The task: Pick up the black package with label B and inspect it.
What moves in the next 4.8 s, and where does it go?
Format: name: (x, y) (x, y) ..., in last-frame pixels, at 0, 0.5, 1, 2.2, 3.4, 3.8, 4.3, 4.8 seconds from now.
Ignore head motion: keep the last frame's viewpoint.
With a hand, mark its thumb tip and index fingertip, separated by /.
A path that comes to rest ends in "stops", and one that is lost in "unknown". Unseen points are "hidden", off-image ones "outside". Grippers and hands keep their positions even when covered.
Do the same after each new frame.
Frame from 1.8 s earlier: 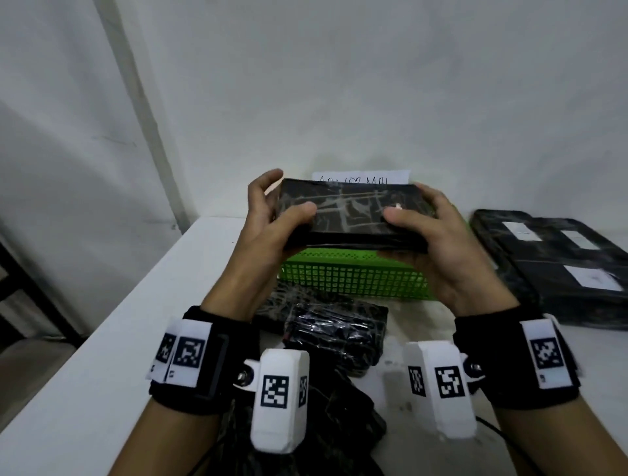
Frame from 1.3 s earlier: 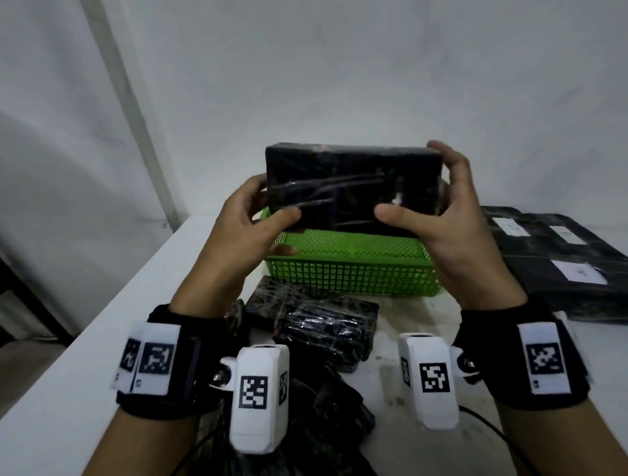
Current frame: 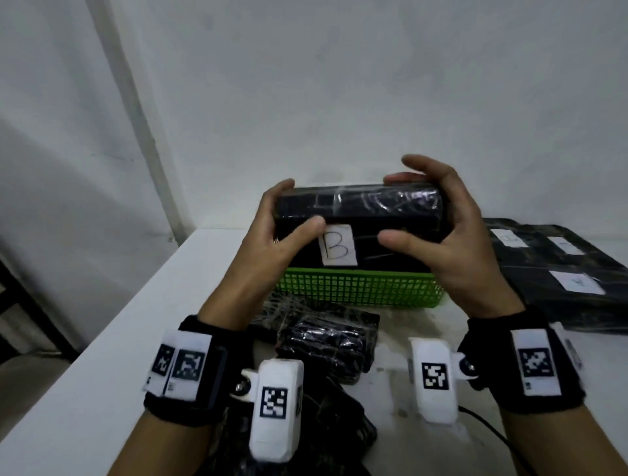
large black package labeled B: (359, 226) (360, 227) (383, 212) (397, 202) (430, 207) (568, 280) (537, 342) (524, 311)
left hand: (321, 217)/(297, 182) (309, 212)/(304, 202) (346, 212)/(343, 205) (363, 264)/(358, 232) (467, 264)/(476, 115) outside/(593, 240) (546, 365)/(529, 315) (335, 300)/(329, 276)
right hand: (381, 235)/(408, 168) (396, 208)/(402, 196) (385, 196)/(415, 179) (394, 194)/(394, 182) (487, 176)/(469, 175) (621, 343)/(610, 239) (605, 378)/(552, 301) (368, 384)/(344, 335)

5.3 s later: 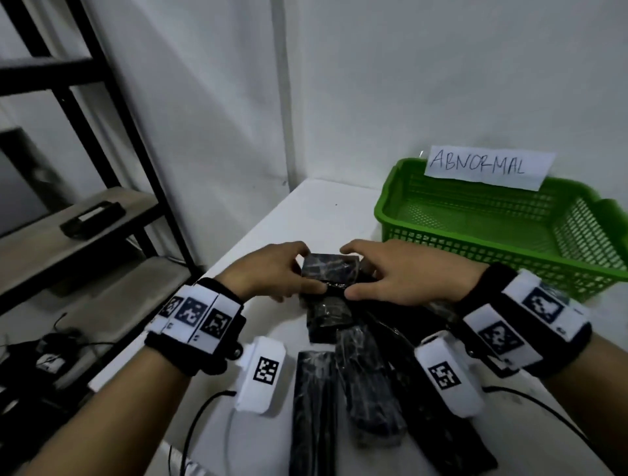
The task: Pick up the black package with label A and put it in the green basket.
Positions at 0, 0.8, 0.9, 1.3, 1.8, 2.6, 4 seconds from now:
small boxy black package labeled A: (330, 272) (434, 169) (439, 163) (447, 146) (452, 163) (457, 168) (464, 171)
left hand: (325, 289)/(314, 264) (405, 179)/(398, 160) (407, 173)/(403, 161) (434, 156)/(421, 134) (435, 159)/(420, 135) (442, 160)/(442, 128) (445, 161)/(443, 138)
right hand: (343, 293)/(339, 250) (442, 173)/(463, 137) (442, 159)/(469, 124) (448, 161)/(484, 111) (452, 162)/(469, 144) (464, 168)/(474, 147) (470, 174)/(491, 143)

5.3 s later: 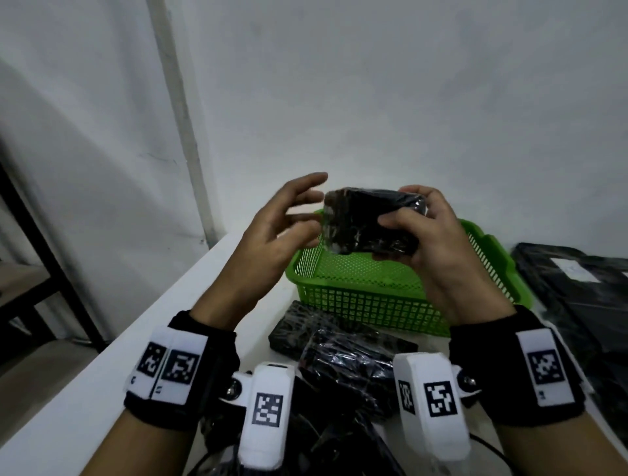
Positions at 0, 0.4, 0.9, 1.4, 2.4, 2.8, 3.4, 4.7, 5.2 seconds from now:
small boxy black package labeled A: (373, 222) (351, 212) (351, 204) (361, 214) (447, 198) (453, 244) (455, 262) stops
long flat black package labeled A: (336, 330) (336, 330) (336, 330) (336, 330) (336, 330) (336, 330) (336, 330) (309, 230) (365, 223)
left hand: (317, 223)/(329, 178) (327, 218)/(329, 184) (329, 229)/(330, 188) (338, 223)/(337, 190) (422, 211)/(403, 170) (429, 264)/(415, 271) (409, 264)/(409, 266) (244, 250)/(224, 243) (321, 227)/(310, 211)
right hand: (373, 217)/(394, 190) (346, 216)/(371, 181) (364, 215)/(352, 204) (361, 218)/(384, 195) (450, 239)/(422, 191) (450, 256)/(444, 233) (436, 238)/(459, 226) (353, 279)/(375, 208) (406, 227)/(413, 214)

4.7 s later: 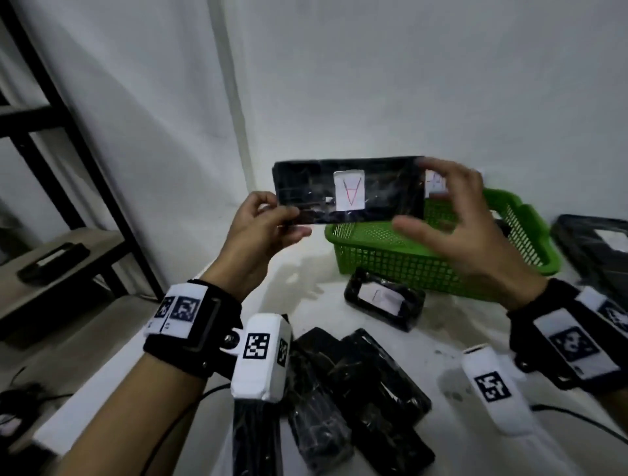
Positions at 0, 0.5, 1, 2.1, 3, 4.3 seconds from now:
long flat black package labeled A: (348, 190) (399, 186) (424, 190) (446, 192) (461, 185) (418, 186)
left hand: (293, 209)/(276, 203) (358, 190)/(349, 177) (376, 179)/(372, 182) (401, 196)/(386, 172) (407, 192)/(382, 159) (408, 170)/(409, 176)
right hand: (385, 228)/(407, 171) (436, 190)/(444, 179) (445, 199)/(470, 181) (471, 198)/(496, 179) (516, 181)/(554, 161) (429, 225)/(433, 193)

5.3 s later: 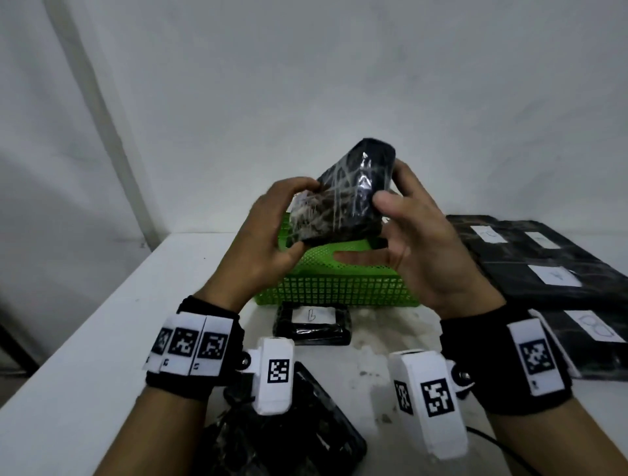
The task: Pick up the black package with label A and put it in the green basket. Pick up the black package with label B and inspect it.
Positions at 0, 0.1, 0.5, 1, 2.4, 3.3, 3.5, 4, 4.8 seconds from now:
long flat black package labeled A: (343, 194) (353, 198) (337, 204) (360, 206) (316, 242) stops
small rounded black package labeled B: (313, 323) (313, 323) (313, 323) (313, 323) hidden (306, 321) (303, 329) (290, 230) (312, 217)
left hand: (313, 239)/(315, 184) (308, 245)/(326, 184) (329, 205)/(328, 191) (323, 197)/(330, 175) (259, 230)/(252, 202) (285, 264)/(279, 269) (277, 272)/(265, 283) (273, 230)/(264, 208) (285, 200)/(283, 196)
right hand: (370, 196)/(357, 163) (369, 207)/(371, 173) (351, 216)/(344, 194) (353, 248)/(384, 161) (314, 252)/(302, 230) (325, 349)/(311, 310) (320, 340)/(307, 304) (303, 223)/(311, 193) (318, 221)/(326, 194)

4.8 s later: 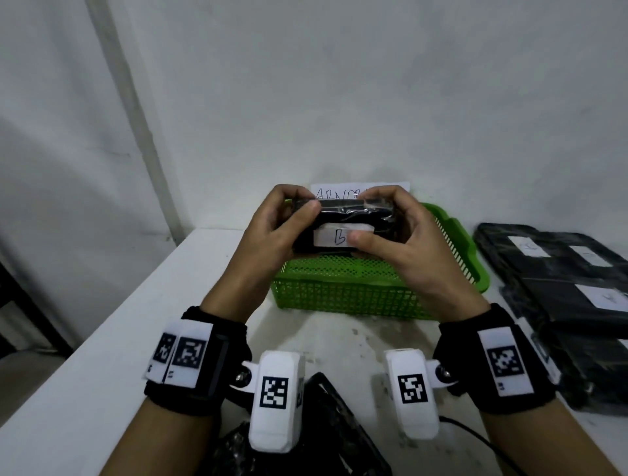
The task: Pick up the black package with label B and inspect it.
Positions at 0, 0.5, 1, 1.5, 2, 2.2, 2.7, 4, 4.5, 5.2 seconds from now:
small rounded black package labeled B: (345, 227) (354, 233) (366, 226) (369, 230) (376, 225) (374, 225) (408, 197) (404, 219) (407, 219) (388, 195)
left hand: (316, 206)/(314, 202) (330, 226)/(326, 212) (347, 223)/(331, 203) (351, 208)/(346, 214) (346, 195)/(343, 175) (365, 214)/(341, 172) (349, 194)/(367, 179) (391, 233)/(379, 197) (395, 247)/(380, 190) (354, 210)/(344, 175)
right hand: (350, 230)/(360, 202) (362, 222)/(359, 225) (376, 214)/(376, 210) (378, 214)/(382, 206) (374, 229)/(388, 192) (387, 204)/(387, 189) (418, 187)/(436, 155) (392, 211)/(413, 168) (399, 208)/(396, 196) (394, 225)/(400, 181)

